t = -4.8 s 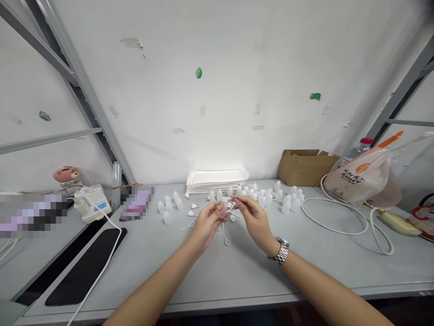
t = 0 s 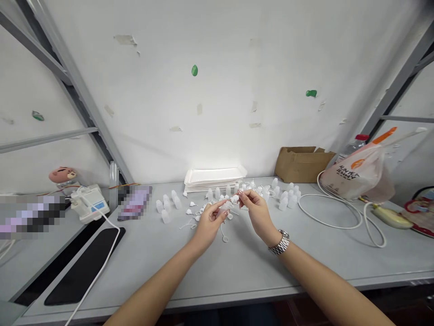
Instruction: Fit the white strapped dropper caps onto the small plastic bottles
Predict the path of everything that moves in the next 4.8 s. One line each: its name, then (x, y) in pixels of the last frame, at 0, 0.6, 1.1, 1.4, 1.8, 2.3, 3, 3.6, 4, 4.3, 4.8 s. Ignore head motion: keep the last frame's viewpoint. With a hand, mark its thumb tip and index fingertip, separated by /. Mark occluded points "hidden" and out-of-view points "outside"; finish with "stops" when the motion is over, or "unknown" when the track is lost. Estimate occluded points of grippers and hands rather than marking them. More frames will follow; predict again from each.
small translucent plastic bottle: (225, 206) (226, 211) (226, 207) (226, 209) (225, 210) (227, 209) (227, 208) (227, 208) (229, 214) stops
white strapped dropper cap: (235, 198) (234, 199) (231, 202) (232, 206) (232, 207) (233, 206) (232, 205) (232, 203) (233, 206) stops
left hand: (230, 210)/(228, 201) (230, 211)/(230, 208) (226, 211)/(226, 200) (225, 210)/(227, 202) (227, 210)/(229, 208) (226, 211)/(225, 203) (226, 211)/(225, 202) (231, 208)/(229, 200) (235, 214)/(238, 215) stops
right hand: (240, 192)/(239, 200) (238, 193)/(237, 199) (233, 198)/(232, 204) (233, 203)/(230, 204) (232, 205)/(231, 208) (231, 198)/(238, 210) (232, 198)/(237, 212) (233, 198)/(231, 204) (235, 197)/(236, 207) (238, 197)/(234, 204) (240, 196)/(235, 203)

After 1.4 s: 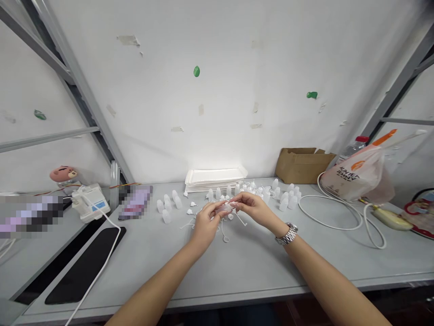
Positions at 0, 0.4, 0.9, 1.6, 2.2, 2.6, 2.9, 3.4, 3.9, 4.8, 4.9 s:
small translucent plastic bottle: (227, 209) (225, 211) (228, 209) (228, 208) (228, 208) (230, 215) (232, 218) (231, 218) (223, 207) stops
white strapped dropper cap: (233, 206) (233, 207) (234, 206) (233, 206) (233, 203) (234, 206) (237, 206) (237, 206) (244, 196) (228, 210) (227, 210)
left hand: (226, 210)/(227, 202) (228, 210)/(230, 208) (227, 211)/(226, 203) (227, 211)/(226, 202) (232, 208)/(230, 200) (236, 214)/(239, 215) (232, 212)/(242, 216) (231, 212)/(242, 215) (225, 210)/(225, 204) (222, 211)/(224, 200) (222, 212)/(223, 199)
right hand: (234, 203)/(231, 204) (233, 206)/(232, 208) (232, 198)/(238, 210) (233, 198)/(238, 212) (234, 198)/(232, 204) (236, 197)/(236, 207) (239, 197)/(235, 204) (241, 196)/(236, 203) (245, 188)/(242, 193) (228, 206)/(231, 214) (228, 207)/(230, 215)

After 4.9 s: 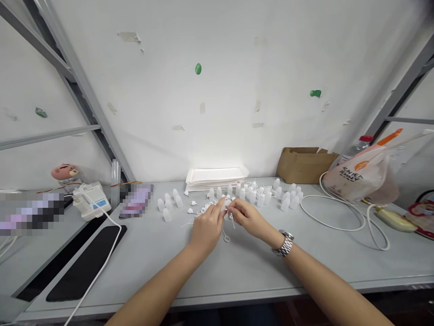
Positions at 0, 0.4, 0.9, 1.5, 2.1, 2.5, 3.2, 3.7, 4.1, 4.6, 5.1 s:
small translucent plastic bottle: (222, 204) (225, 204) (224, 206) (229, 211) stops
white strapped dropper cap: (229, 209) (231, 200) (230, 199) (232, 204) (230, 206) (232, 203) stops
left hand: (223, 211)/(224, 199) (226, 210)/(226, 196) (228, 209)/(227, 202) (234, 209)/(236, 215) (231, 208)/(233, 216) (232, 209)/(234, 212) (230, 206)/(229, 214) (229, 204)/(233, 214) (227, 204)/(233, 216) (226, 203)/(234, 216) (227, 203)/(229, 209)
right hand: (229, 207)/(231, 215) (234, 199)/(234, 207) (236, 197)/(231, 198) (236, 198)/(230, 201) (232, 204)/(226, 204) (237, 196)/(233, 206) (235, 199)/(229, 204) (237, 197)/(229, 202) (234, 201)/(229, 206) (233, 202)/(228, 201) (236, 197)/(228, 198)

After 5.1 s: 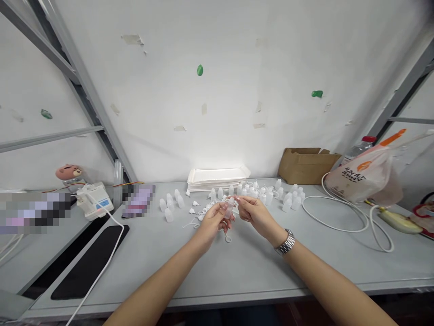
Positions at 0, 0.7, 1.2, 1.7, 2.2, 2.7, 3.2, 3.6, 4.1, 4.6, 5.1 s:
small translucent plastic bottle: (229, 210) (224, 204) (223, 203) (226, 208) (226, 211) (225, 211) (227, 211) (227, 210) (228, 207) (226, 208) (228, 211)
white strapped dropper cap: (232, 202) (230, 199) (229, 199) (230, 201) (230, 206) (230, 204) (226, 207) (223, 206) (229, 204) (230, 200) (232, 206)
left hand: (229, 203)/(231, 210) (225, 200)/(224, 196) (228, 202)/(226, 195) (233, 207)/(226, 207) (232, 208)/(226, 209) (230, 207)/(225, 205) (232, 211)/(226, 207) (229, 213)/(229, 203) (224, 214)/(228, 200) (227, 210)/(227, 201) (232, 214)/(233, 209)
right hand: (238, 197)/(230, 198) (241, 195)/(231, 196) (237, 200)/(231, 199) (234, 203)/(234, 202) (232, 207)/(230, 205) (237, 198)/(234, 200) (232, 203)/(227, 205) (230, 204)/(229, 211) (230, 209)/(225, 218) (242, 192)/(235, 196) (230, 206)/(229, 207)

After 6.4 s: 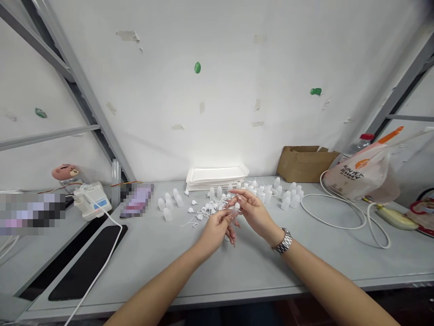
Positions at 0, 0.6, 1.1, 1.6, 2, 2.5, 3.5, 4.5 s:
small translucent plastic bottle: (233, 214) (232, 215) (228, 210) (229, 210) (227, 210) (227, 211) (214, 203) (222, 206)
white strapped dropper cap: (237, 206) (237, 207) (235, 207) (236, 206) (233, 206) (233, 207) (213, 196) (224, 197)
left hand: (238, 212)/(240, 218) (237, 211)/(242, 217) (230, 213)/(231, 209) (232, 209)/(234, 218) (228, 213)/(228, 210) (229, 211)/(230, 210) (219, 200)/(216, 200) (225, 208)/(224, 203)
right hand: (238, 196)/(230, 193) (238, 201)/(234, 204) (235, 205)/(235, 208) (236, 203)/(236, 205) (232, 201)/(237, 208) (232, 202)/(236, 207) (243, 188)/(233, 192) (242, 192)/(241, 193)

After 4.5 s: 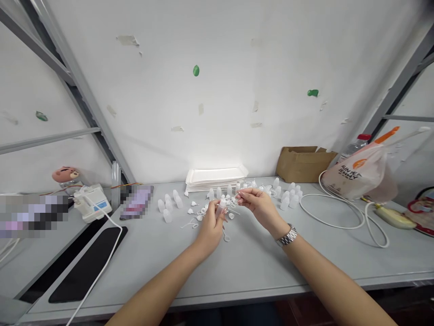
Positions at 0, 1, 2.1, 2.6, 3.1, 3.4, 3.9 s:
small translucent plastic bottle: (221, 206) (226, 210) (226, 211) (227, 211) (227, 209) (226, 210) (238, 197)
white strapped dropper cap: (223, 198) (230, 204) (230, 205) (231, 206) (231, 205) (230, 206) (243, 190)
right hand: (241, 193)/(240, 194) (237, 197)/(239, 202) (234, 198)/(237, 204) (234, 198)/(235, 204) (236, 196)/(236, 202) (234, 198)/(235, 204) (246, 187)/(246, 191)

